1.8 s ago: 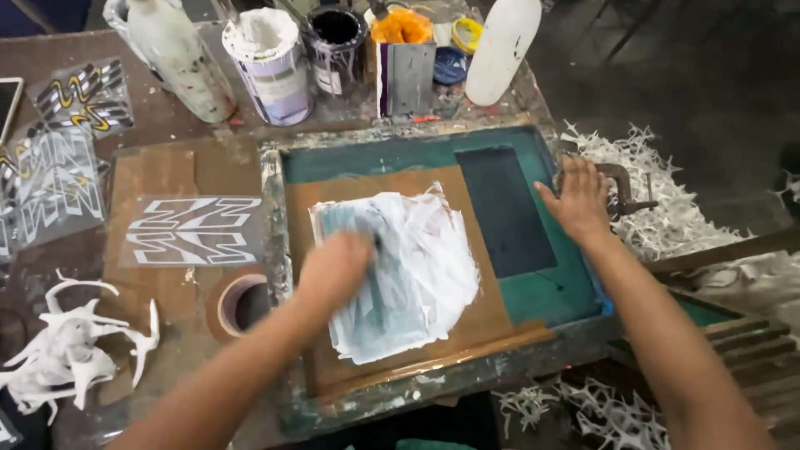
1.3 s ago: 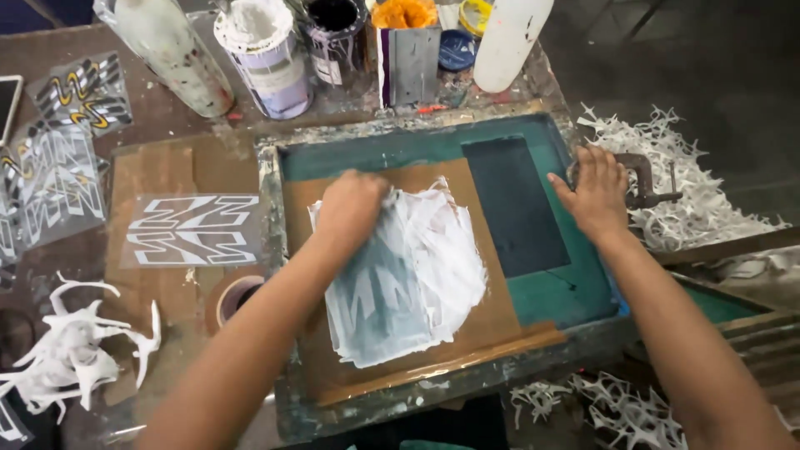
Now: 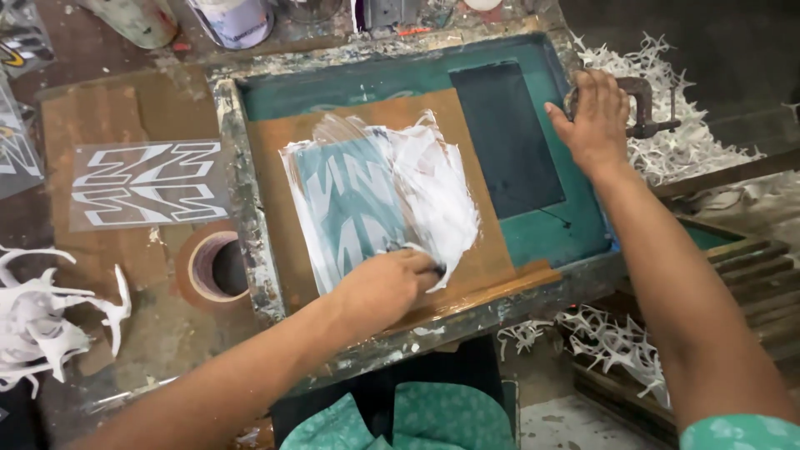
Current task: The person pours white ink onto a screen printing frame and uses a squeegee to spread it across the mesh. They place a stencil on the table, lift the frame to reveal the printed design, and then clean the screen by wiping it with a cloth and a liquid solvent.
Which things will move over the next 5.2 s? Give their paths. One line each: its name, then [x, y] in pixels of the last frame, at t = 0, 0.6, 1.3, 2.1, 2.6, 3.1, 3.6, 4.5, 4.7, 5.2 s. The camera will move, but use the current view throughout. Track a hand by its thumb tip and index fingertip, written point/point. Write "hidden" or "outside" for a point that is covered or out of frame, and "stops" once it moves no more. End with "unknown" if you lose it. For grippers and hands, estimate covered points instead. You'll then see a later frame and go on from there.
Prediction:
ink-stained crumpled rag: [422, 260] [329, 201] [311, 183] [400, 229] [354, 236] [348, 300] [380, 239] [395, 191] [327, 134] [379, 181]
left hand: [419, 303]/[433, 278] [311, 222]/[340, 189] [309, 214]/[318, 199] [387, 238]/[394, 226] [336, 253]/[357, 251] [348, 333]/[353, 315] [373, 240]/[373, 226] [373, 202]/[384, 190] [326, 178]/[336, 157] [367, 217]/[374, 209]

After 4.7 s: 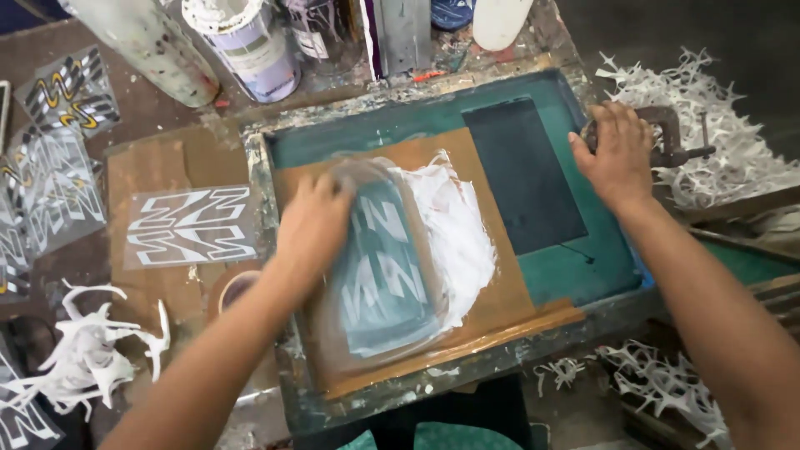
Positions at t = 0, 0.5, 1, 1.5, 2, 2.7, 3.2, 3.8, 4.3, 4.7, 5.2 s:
ink-stained crumpled rag: [342, 179] [393, 221] [394, 259] [379, 258] [365, 228] [376, 249] [333, 219] [383, 254] [350, 240] [352, 229] [393, 255]
metal squeegee with purple blade: [398, 37] [398, 37] [398, 37] [399, 11] [428, 191] [440, 205] [431, 245] [433, 230] [421, 264] [446, 260] [443, 257]
left hand: [341, 220]/[351, 199] [381, 256]/[388, 247] [383, 288]/[388, 273] [372, 276]/[371, 241] [384, 235]/[369, 209] [383, 274]/[378, 237] [341, 229]/[342, 228] [390, 278]/[384, 261] [380, 251]/[379, 233] [362, 235]/[359, 227] [414, 278]/[412, 261]
right hand: [573, 139]/[597, 112] [573, 139]/[597, 113] [457, 64]/[476, 42] [424, 11]/outside [441, 182]/[461, 159] [454, 202]/[476, 174] [445, 236]/[458, 202] [445, 227]/[461, 192] [434, 262]/[441, 228] [460, 257]/[470, 220] [457, 255]/[467, 221]

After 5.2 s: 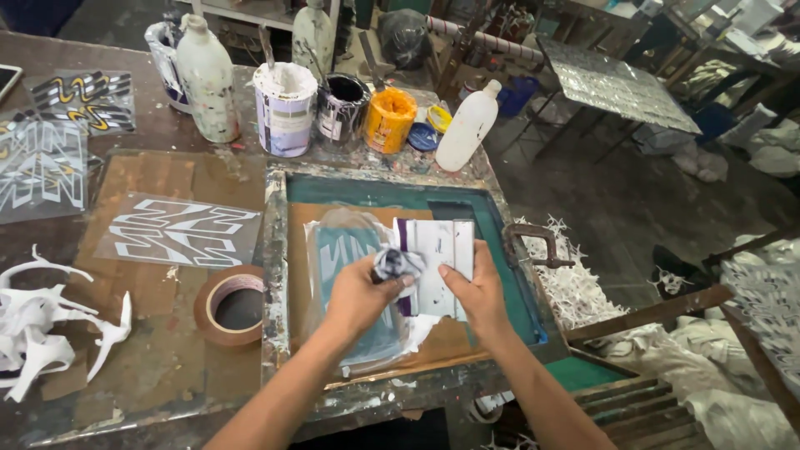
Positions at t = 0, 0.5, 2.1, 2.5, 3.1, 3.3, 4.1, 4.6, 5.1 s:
ink-stained crumpled rag: [396, 265] [351, 212] [327, 216] outside hidden hidden hidden hidden hidden
bunch of white fabric scraps: [41, 325] [41, 325] [41, 325] [41, 325] [28, 308] [62, 301] [357, 293] [357, 282] [357, 250]
metal squeegee with purple blade: [435, 267] [440, 274] [439, 279] [455, 273] [473, 266] [480, 263] [385, 256] [397, 237] [401, 247]
left hand: [411, 282]/[408, 272] [364, 225]/[365, 226] [350, 227]/[347, 224] outside [25, 367]/outside [33, 335]/[27, 300] [362, 301]/[354, 275] [349, 273]/[364, 276] [356, 243]/[367, 246]

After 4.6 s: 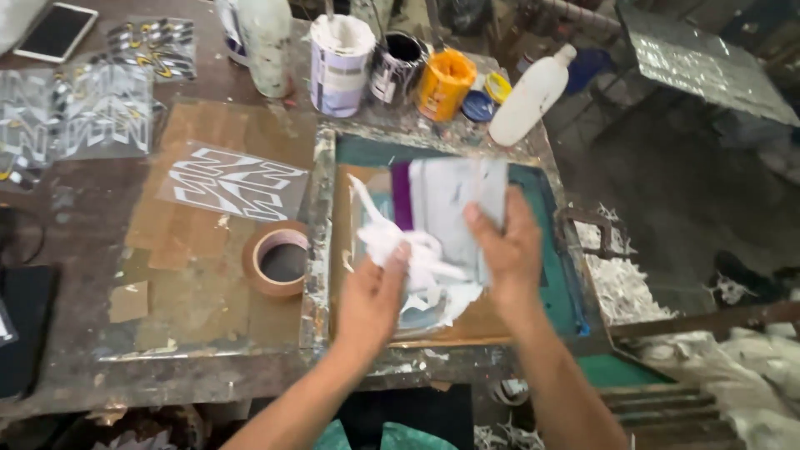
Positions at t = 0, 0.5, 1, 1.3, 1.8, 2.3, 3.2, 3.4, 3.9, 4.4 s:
bunch of white fabric scraps: [402, 256] [406, 224] [433, 258] [437, 301] [391, 236] [366, 216] [389, 291] [392, 262] [397, 311] [388, 241]
metal squeegee with purple blade: [450, 215] [454, 226] [480, 205] [456, 236] [539, 212] [558, 283] [534, 308] [537, 307] stops
left hand: [397, 247]/[411, 251] [409, 217]/[419, 222] [436, 284]/[418, 234] [450, 294]/[447, 268] [409, 223]/[408, 215] [360, 203]/[377, 185] [380, 272]/[389, 262] [397, 250]/[398, 252] [406, 293]/[415, 283] [389, 246]/[402, 240]
right hand: [466, 213]/[470, 202] [477, 217]/[478, 197] [512, 194]/[502, 183] [478, 222]/[460, 214] [562, 211]/[558, 202] [581, 282]/[581, 267] [552, 306]/[556, 294] stops

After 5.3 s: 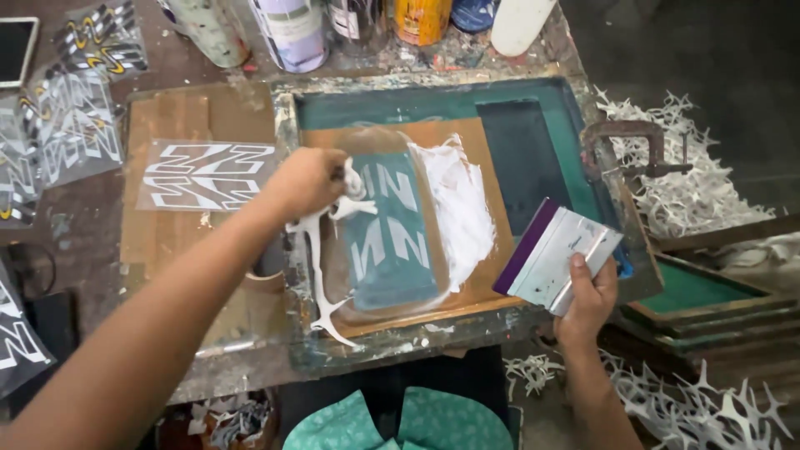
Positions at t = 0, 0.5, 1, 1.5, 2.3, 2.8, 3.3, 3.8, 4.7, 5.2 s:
bunch of white fabric scraps: [340, 200] [361, 287] [357, 177] [406, 243] [372, 228] [380, 160] [370, 175] [390, 261] [156, 201] [764, 111]
metal squeegee with purple blade: [558, 256] [550, 253] [554, 249] [559, 246] [558, 251] [560, 253] [499, 25] [459, 42] [459, 7] [459, 7]
green mesh screen printing frame: [456, 215] [456, 215] [456, 215] [456, 215] [456, 215] [456, 215] [456, 215] [456, 215] [490, 185] outside
left hand: [344, 194]/[350, 182] [341, 284]/[354, 271] [347, 205]/[358, 198] [401, 243]/[419, 235] [363, 263]/[382, 257] [386, 189]/[397, 187] [359, 208]/[379, 196] [378, 270]/[390, 255] [158, 212]/[129, 162] [752, 118]/[753, 81]
right hand: [580, 258]/[585, 244] [577, 258]/[582, 242] [580, 259]/[587, 240] [583, 259]/[588, 241] [581, 262]/[588, 243] [588, 263]/[591, 247] [508, 48]/[523, 18] [480, 49]/[480, 43] [343, 428]/[349, 423] unknown

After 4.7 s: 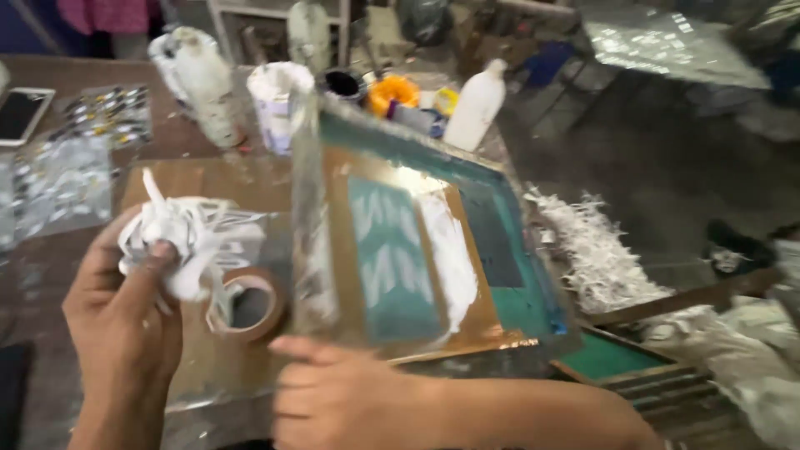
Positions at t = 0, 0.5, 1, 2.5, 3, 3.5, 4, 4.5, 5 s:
bunch of white fabric scraps: [181, 240] [607, 206] [674, 137] [707, 212] [664, 132] [659, 169] [668, 108] [718, 26] [782, 200]
green mesh screen printing frame: [431, 244] [740, 172] [759, 168] [750, 158] [757, 163] [738, 157] [750, 164] [740, 162] [728, 149]
left hand: [183, 248]/[167, 210] [601, 210]/[598, 187] [669, 180]/[697, 152] [685, 238]/[711, 215] [658, 172]/[679, 145] [649, 181]/[675, 154] [655, 151]/[680, 124] [698, 88]/[736, 49] [791, 235]/outside
right hand: [310, 431]/[315, 427] outside outside outside outside outside outside outside outside

